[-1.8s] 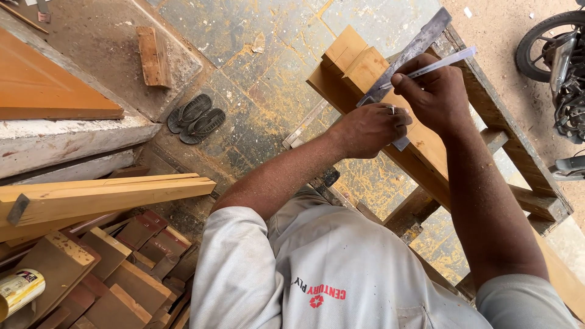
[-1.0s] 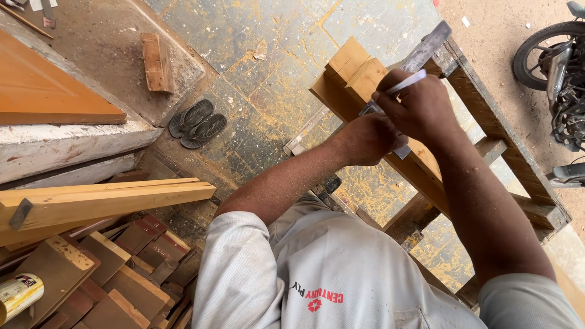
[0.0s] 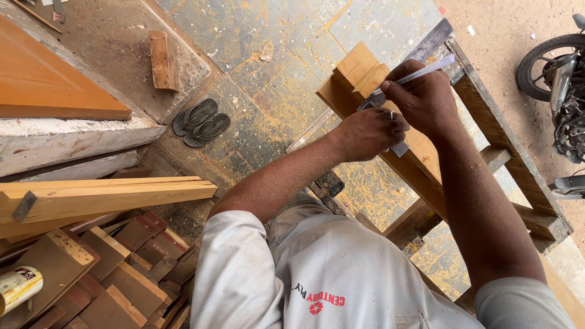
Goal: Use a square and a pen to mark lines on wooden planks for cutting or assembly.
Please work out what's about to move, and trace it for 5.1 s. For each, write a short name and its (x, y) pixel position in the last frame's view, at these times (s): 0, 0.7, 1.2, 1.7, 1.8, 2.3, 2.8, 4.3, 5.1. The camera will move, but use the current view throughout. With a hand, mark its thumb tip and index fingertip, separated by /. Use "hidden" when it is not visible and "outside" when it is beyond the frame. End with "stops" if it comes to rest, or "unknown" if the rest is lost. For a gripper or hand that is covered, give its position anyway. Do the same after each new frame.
metal try square: (402, 71) (407, 64) (412, 116) (470, 148) (457, 138) (452, 121) (447, 112) (413, 69) (404, 78)
white ballpoint pen: (416, 74) (392, 83) (510, 202) (517, 218) (514, 224) (510, 230) (552, 226) (483, 92) (433, 55)
long notched wooden plank: (457, 185) (457, 185) (457, 185) (483, 200) (482, 200) (478, 204) stops
left hand: (389, 139)/(393, 137) (391, 133)/(388, 133) (423, 180)/(427, 170) (455, 205)/(465, 205) (448, 191)/(449, 192) (441, 175)/(445, 170) (437, 168)/(448, 162) (407, 131)/(416, 126) (410, 135)/(416, 128)
right hand: (385, 83)/(390, 82) (377, 86)/(382, 86) (485, 218)/(516, 192) (483, 226)/(514, 212) (481, 227)/(511, 218) (487, 232)/(507, 226) (537, 192)/(537, 180) (447, 91)/(459, 97) (404, 67)/(408, 70)

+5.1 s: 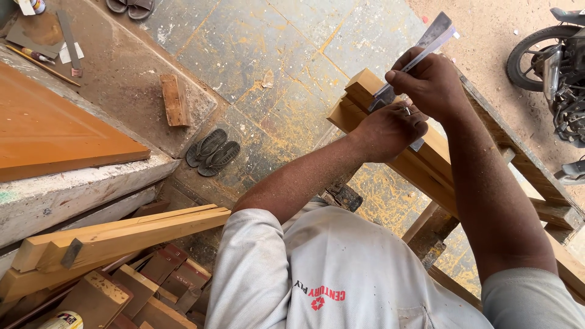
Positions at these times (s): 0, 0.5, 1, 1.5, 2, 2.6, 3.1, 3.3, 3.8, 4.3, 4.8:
metal try square: (393, 82) (401, 66) (532, 170) (535, 225) (544, 234) (542, 237) (539, 236) (541, 235) (547, 239) stops
white ballpoint pen: (416, 59) (419, 86) (533, 186) (575, 284) (548, 272) (579, 299) (548, 273) (561, 278) (562, 283) (560, 276) (558, 278)
left hand: (407, 134)/(411, 127) (408, 128)/(417, 127) (495, 204)/(507, 176) (496, 241)/(510, 229) (501, 246)/(516, 235) (499, 248)/(520, 237) (497, 246)/(518, 236) (496, 246)/(517, 235) (504, 250)/(525, 241) stops
right hand: (390, 74)/(395, 75) (386, 92)/(390, 89) (517, 166)/(530, 163) (577, 273)/outside (539, 262)/(549, 264) (579, 288)/outside (549, 268)/(545, 262) (560, 272)/(555, 264) stops

